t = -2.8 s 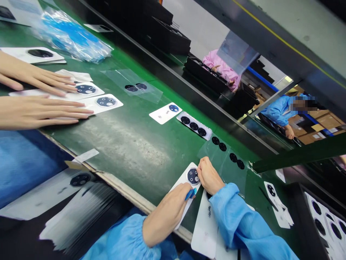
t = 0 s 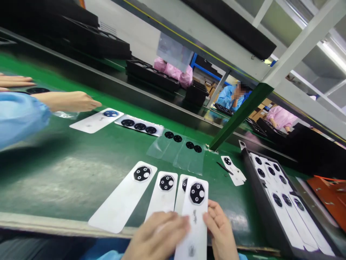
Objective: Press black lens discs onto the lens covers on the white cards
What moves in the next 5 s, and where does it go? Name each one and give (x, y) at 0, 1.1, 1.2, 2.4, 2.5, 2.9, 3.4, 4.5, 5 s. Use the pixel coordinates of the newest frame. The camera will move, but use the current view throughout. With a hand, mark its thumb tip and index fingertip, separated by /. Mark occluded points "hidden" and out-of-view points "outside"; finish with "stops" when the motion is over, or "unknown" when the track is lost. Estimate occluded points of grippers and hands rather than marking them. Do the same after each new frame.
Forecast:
white card with lens cover: (194, 219) (138, 201) (137, 200) (136, 199) (136, 199) (136, 198) (134, 199) (146, 206) (147, 207)
black lens disc: (198, 149) (199, 150) (199, 150) (201, 150) (201, 150) (201, 150) (205, 150) (153, 182) (155, 182)
left hand: (177, 248)/(188, 220) (141, 186)/(142, 166) (141, 186)/(141, 166) (140, 189)/(140, 167) (141, 188)/(141, 167) (140, 188)/(141, 166) (139, 188)/(140, 166) (145, 194)/(148, 170) (146, 194)/(148, 170)
right hand: (205, 211)/(202, 202) (197, 147)/(198, 147) (197, 148)/(199, 147) (199, 152)/(199, 147) (199, 152)/(199, 146) (199, 153)/(200, 148) (203, 152)/(205, 148) (157, 189)/(148, 174) (158, 190)/(149, 174)

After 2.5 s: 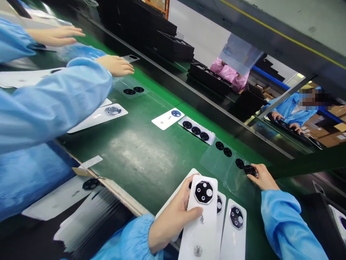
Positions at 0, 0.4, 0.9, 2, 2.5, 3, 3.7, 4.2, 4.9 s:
white card with lens cover: (200, 219) (200, 218) (199, 219) (208, 232) (208, 233) (207, 231) (205, 235) stops
black lens disc: (250, 170) (250, 171) (256, 173) (215, 205) (214, 205) (214, 203) (213, 207) stops
left hand: (207, 211)/(201, 178) (207, 211)/(201, 178) (206, 211)/(201, 178) (210, 220)/(207, 184) (209, 218)/(207, 184) (209, 217)/(206, 183) (202, 218)/(203, 185) (206, 204)/(205, 185) (205, 199)/(205, 183)
right hand: (248, 173)/(249, 166) (249, 174)/(250, 168) (254, 175)/(256, 170) (219, 218)/(214, 196) (218, 216)/(213, 195) (218, 214)/(212, 195) (217, 214)/(213, 201) (214, 217)/(213, 203) (220, 218)/(220, 200)

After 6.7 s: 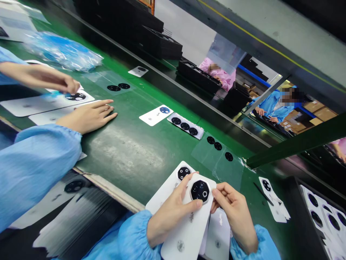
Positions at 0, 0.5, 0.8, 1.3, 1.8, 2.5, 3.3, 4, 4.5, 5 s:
white card with lens cover: (190, 217) (197, 225) (204, 230) (203, 239) (205, 224) (219, 193) (245, 142) (247, 147) stops
white card with lens cover: hidden hidden hidden hidden hidden hidden (203, 214) (201, 218) (198, 218) (194, 211)
black lens disc: (200, 191) (206, 199) (210, 204) (208, 211) (209, 193) (213, 167) (247, 138) (249, 143) stops
left hand: (205, 199)/(198, 174) (203, 202)/(199, 176) (206, 190)/(207, 190) (211, 194)/(200, 195) (212, 200)/(206, 186) (201, 176)/(201, 166) (201, 210)/(216, 174) (207, 208)/(198, 171) (203, 206)/(196, 171) (200, 200)/(192, 168)
right hand: (213, 188)/(214, 196) (212, 192)/(215, 202) (214, 191)/(219, 203) (213, 191)/(218, 206) (220, 187)/(216, 198) (223, 194)/(221, 193) (240, 142)/(241, 140) (227, 153)/(228, 152) (228, 157)/(229, 152) (229, 160)/(230, 154)

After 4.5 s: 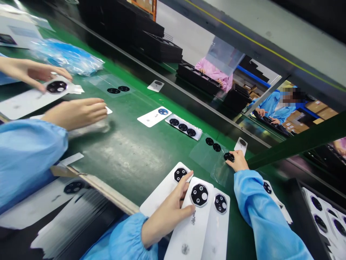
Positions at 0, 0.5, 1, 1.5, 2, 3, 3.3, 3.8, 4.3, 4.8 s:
white card with lens cover: (192, 220) (188, 213) (189, 212) (193, 217) (195, 222) (196, 221) (194, 223) stops
black lens disc: (229, 157) (227, 157) (231, 151) (225, 175) (199, 193) (198, 191) (199, 193) (200, 196) (197, 195) (202, 195)
left hand: (197, 208)/(193, 173) (194, 201)/(188, 169) (194, 199)/(189, 168) (198, 207)/(196, 172) (195, 212)/(198, 175) (197, 212)/(199, 174) (194, 204)/(197, 176) (198, 193)/(199, 176) (196, 190)/(197, 174) (196, 189)/(198, 175)
right hand: (227, 158)/(228, 153) (227, 162)/(229, 155) (232, 157)/(236, 152) (233, 187)/(232, 174) (207, 206)/(205, 188) (206, 204)/(203, 186) (205, 206)/(201, 188) (202, 207)/(201, 186) (205, 209)/(206, 186) (214, 194)/(214, 204)

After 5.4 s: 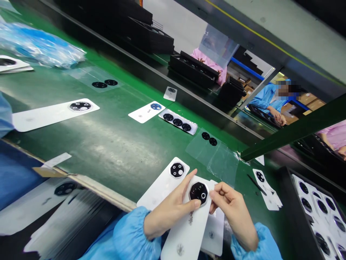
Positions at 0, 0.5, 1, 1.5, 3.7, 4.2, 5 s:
white card with lens cover: (189, 219) (192, 223) (192, 228) (191, 229) hidden (231, 136) (231, 136)
white card with lens cover: (161, 187) (161, 187) (161, 187) (161, 187) (164, 192) (176, 197) (179, 205)
black lens disc: (198, 193) (200, 198) (199, 202) (199, 200) hidden (231, 133) (231, 133)
left hand: (202, 200)/(195, 171) (203, 200)/(200, 177) (204, 182)/(198, 189) (204, 181)/(199, 188) (167, 182)/(185, 152) (186, 185)/(185, 159) (188, 192)/(190, 174)
right hand: (209, 191)/(212, 198) (206, 190)/(214, 201) (209, 187)/(210, 205) (205, 189)/(209, 201) unknown

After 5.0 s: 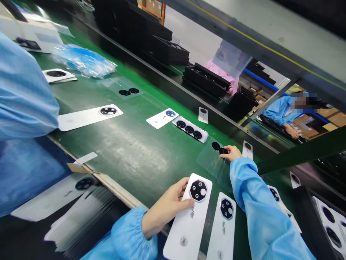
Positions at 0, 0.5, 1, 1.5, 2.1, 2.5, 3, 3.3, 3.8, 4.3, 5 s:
white card with lens cover: (190, 215) (191, 217) (192, 215) (200, 203) (195, 206) (194, 209) (195, 211) (194, 212) stops
black lens disc: (223, 151) (227, 149) (230, 146) (226, 161) (215, 169) (212, 172) (210, 173) (204, 178) (196, 184) stops
left hand: (200, 203)/(201, 183) (201, 204)/(201, 186) (200, 201)/(198, 186) (198, 194)/(194, 179) (194, 190)/(195, 178) (195, 194)/(197, 178) (196, 196)/(198, 177) (199, 196)/(200, 179) (200, 198)/(202, 181) (200, 198)/(202, 181) (197, 197)/(202, 181)
right hand: (223, 150)/(224, 148) (226, 146)/(227, 147) (228, 152)/(233, 145) (235, 175)/(234, 164) (225, 187)/(224, 174) (223, 191)/(222, 176) (220, 191)/(220, 176) (213, 196)/(213, 180) (204, 201)/(203, 184) stops

